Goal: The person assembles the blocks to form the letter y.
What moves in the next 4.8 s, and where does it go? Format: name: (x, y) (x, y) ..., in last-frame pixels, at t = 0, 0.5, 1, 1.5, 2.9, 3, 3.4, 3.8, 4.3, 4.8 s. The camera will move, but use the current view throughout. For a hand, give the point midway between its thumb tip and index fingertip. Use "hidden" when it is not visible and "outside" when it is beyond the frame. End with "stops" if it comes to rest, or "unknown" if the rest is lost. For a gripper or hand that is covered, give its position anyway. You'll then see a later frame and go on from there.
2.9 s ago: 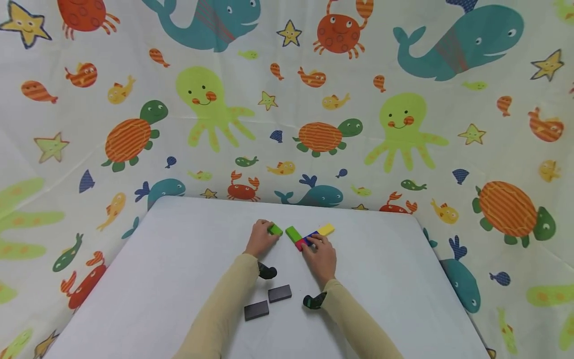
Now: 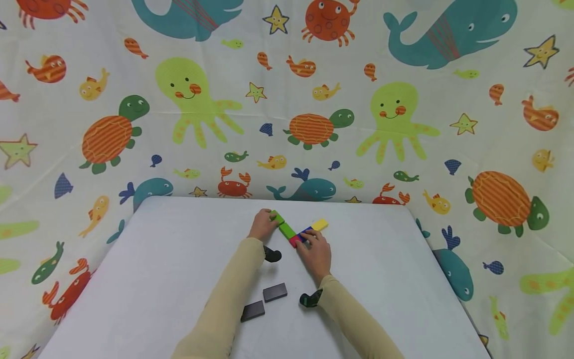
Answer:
dark gray block: (274, 292) (274, 292) (274, 292) (274, 292) (274, 292) (274, 292) (274, 289) (269, 275) (273, 264) (271, 250)
left hand: (271, 220) (271, 221) (271, 221) (272, 221) (267, 287) (267, 291) (270, 294) (264, 279) (266, 266) (263, 253)

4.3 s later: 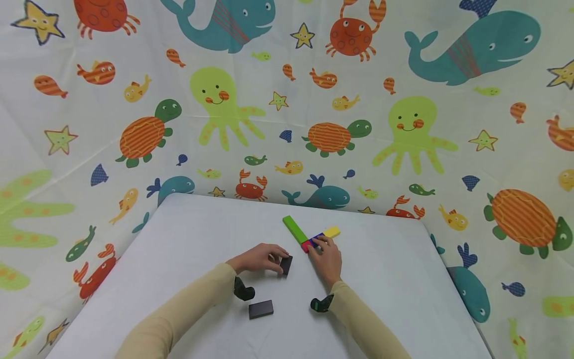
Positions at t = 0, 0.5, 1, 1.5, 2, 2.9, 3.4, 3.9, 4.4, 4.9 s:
dark gray block: (285, 265) (284, 252) (287, 252) (291, 253) (295, 252) stops
left hand: (281, 266) (277, 253) (283, 252) (285, 253) stops

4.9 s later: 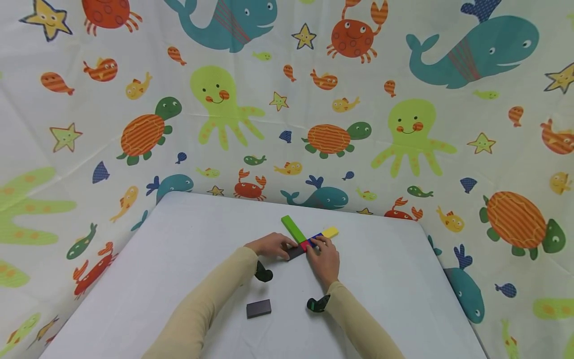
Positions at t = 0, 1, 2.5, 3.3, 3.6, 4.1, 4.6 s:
dark gray block: (258, 308) (258, 308) (258, 308) (262, 296) (263, 295) (271, 285) (270, 269)
left hand: (288, 255) (288, 255) (256, 307) (258, 302) (258, 300) (265, 288) (267, 270)

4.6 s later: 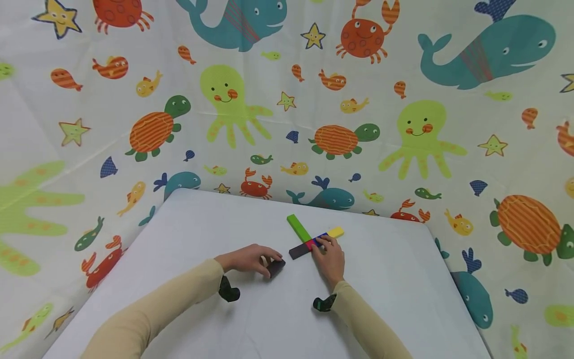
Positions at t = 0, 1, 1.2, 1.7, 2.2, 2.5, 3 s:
dark gray block: (274, 268) (280, 262) stops

